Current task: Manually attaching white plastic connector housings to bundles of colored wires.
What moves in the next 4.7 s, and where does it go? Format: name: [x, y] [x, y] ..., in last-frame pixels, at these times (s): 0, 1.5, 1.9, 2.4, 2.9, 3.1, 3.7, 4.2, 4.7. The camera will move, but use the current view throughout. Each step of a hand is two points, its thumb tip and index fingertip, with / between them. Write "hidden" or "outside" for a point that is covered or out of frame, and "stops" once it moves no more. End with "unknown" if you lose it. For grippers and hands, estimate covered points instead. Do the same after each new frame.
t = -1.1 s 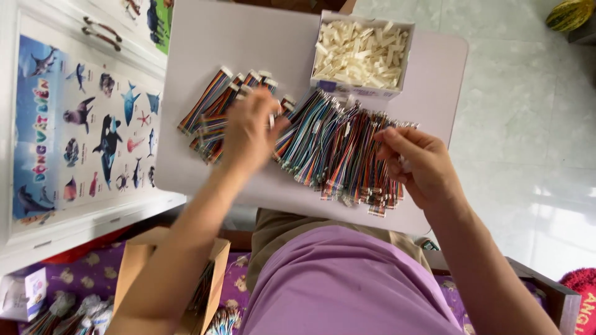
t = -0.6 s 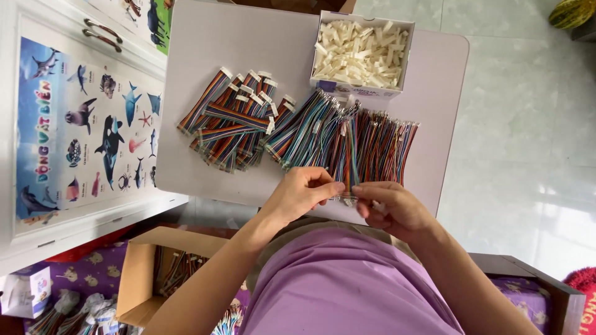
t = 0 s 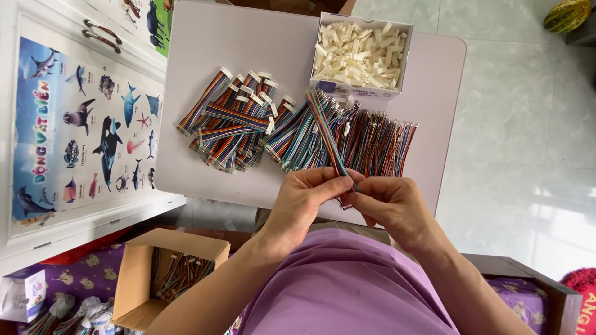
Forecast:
rainbow wire ribbon with a loose black wire: [332, 149] [338, 149] [333, 154] [339, 202] [335, 208] [334, 204] [332, 208] [324, 199] [315, 209]
left hand: [345, 180]/[355, 178] [346, 163]/[357, 158] [344, 161]/[352, 162] [360, 175]/[367, 176] [356, 177]/[363, 181] [356, 176]/[364, 179] [353, 179]/[358, 183] [346, 166]/[357, 169] [344, 187]/[352, 191]
right hand: [350, 194]/[345, 203] [354, 199]/[351, 210] [347, 205]/[347, 217] [388, 137]/[359, 151] [376, 138]/[346, 164] [369, 144]/[347, 157] [375, 140]/[341, 163] [379, 140]/[346, 147] [370, 178]/[360, 162]

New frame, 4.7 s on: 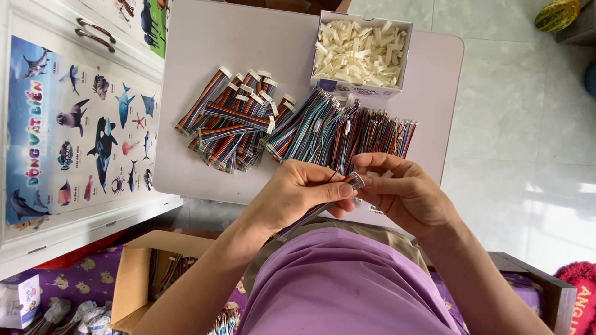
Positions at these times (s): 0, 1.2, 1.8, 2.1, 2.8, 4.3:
rainbow wire ribbon with a loose black wire: [315, 208] [305, 215] [304, 214] [302, 212] [304, 213] [307, 211]
white plastic connector housing: [370, 177] [366, 191] [364, 188] [361, 185] [362, 185] [356, 172]
left hand: [345, 186]/[352, 191] [350, 198]/[347, 209] [350, 195]/[346, 206] [350, 193]/[348, 201] [351, 195]/[346, 205] [348, 185]/[351, 195]
right hand: [370, 177]/[360, 161] [378, 188]/[362, 178] [378, 185]/[364, 177] [373, 184]/[362, 177] [377, 181]/[365, 173] [363, 175]/[356, 173]

